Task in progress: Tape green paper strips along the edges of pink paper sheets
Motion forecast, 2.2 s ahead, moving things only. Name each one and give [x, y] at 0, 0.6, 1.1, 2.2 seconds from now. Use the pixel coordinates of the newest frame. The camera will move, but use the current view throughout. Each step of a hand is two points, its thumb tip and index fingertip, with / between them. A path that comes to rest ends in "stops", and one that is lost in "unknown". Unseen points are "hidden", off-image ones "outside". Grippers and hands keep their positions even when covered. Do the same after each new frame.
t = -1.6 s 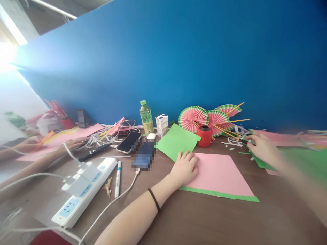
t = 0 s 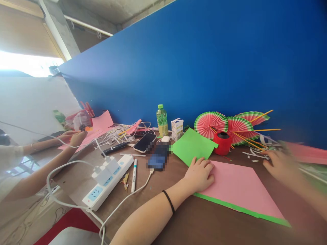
left hand: [214, 175]/[215, 167] [213, 174]/[215, 166] [211, 171]/[216, 164] [211, 168]/[215, 162]
right hand: [264, 157]/[261, 154] [265, 156]/[261, 153] [272, 154]/[262, 149] unknown

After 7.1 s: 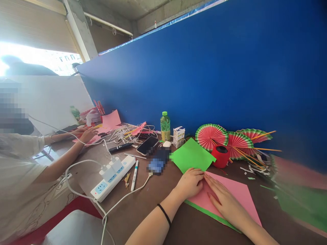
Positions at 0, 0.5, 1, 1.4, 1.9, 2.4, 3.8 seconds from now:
green paper sheet: [304, 197] [304, 197] [304, 197] [304, 197] [304, 197] outside [234, 150]
left hand: [202, 182]/[207, 178] [201, 182]/[207, 178] [202, 182]/[207, 178] [201, 181]/[208, 177] [200, 174]/[208, 173] [201, 173]/[209, 171] [210, 150]/[211, 149]
right hand: [209, 193]/[202, 177] [209, 192]/[202, 178] [209, 192]/[202, 178] [221, 182]/[213, 175] outside outside outside

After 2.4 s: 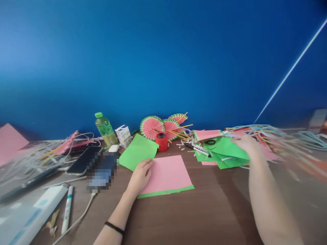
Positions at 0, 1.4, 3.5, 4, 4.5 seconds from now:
green paper sheet: [231, 148] [159, 141] [41, 159] stops
second green paper sheet: [232, 161] [232, 137] hidden hidden hidden
left hand: [149, 168]/[155, 163] [148, 145]/[151, 144] [57, 147]/[55, 146] [116, 156]/[116, 146] [158, 181]/[165, 167]
right hand: [229, 140]/[231, 144] [238, 137]/[238, 141] [169, 157]/[161, 151] [167, 161]/[161, 161] [167, 164]/[166, 169]

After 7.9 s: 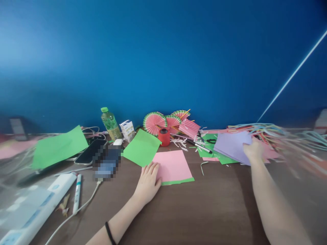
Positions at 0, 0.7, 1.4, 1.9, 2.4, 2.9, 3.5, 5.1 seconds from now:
orange paper sheet: hidden [8, 163] [8, 163] [8, 163] [8, 163] [66, 169] [75, 164] hidden
left hand: [157, 178]/[160, 166] [157, 179]/[160, 167] [150, 174]/[155, 169] [129, 163]/[134, 158] unknown

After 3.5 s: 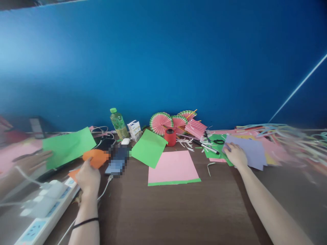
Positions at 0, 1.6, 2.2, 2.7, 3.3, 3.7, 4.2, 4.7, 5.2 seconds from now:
orange paper sheet: [91, 162] hidden [237, 145] stops
left hand: [92, 166]/[91, 157] [164, 174]/[173, 164] [162, 174]/[170, 162] [163, 173]/[169, 162] [150, 164]/[155, 156] [150, 164]/[151, 156] [142, 160]/[137, 153] [149, 166]/[149, 156] [138, 160]/[131, 150]

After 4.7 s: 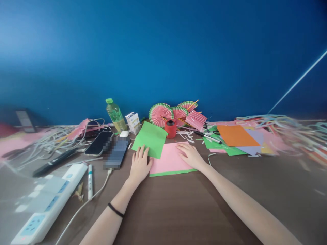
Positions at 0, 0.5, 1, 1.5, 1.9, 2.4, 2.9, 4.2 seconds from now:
smartphone with charging cable: [117, 154] [117, 154] [119, 148] [125, 139] [151, 143] [152, 143] [154, 145] [154, 152]
left hand: [149, 158]/[148, 149] [138, 153]/[130, 142] [124, 155]/[109, 147] [130, 149]/[114, 137] [150, 157]/[141, 142] [153, 158]/[143, 145] [157, 160]/[145, 144] [149, 152]/[147, 147]
right hand: [180, 153]/[175, 147] [180, 153]/[175, 147] [179, 153]/[175, 147] [179, 153]/[177, 148] [169, 138]/[166, 133] [163, 136]/[159, 127] [162, 139]/[160, 127] [162, 142]/[159, 131]

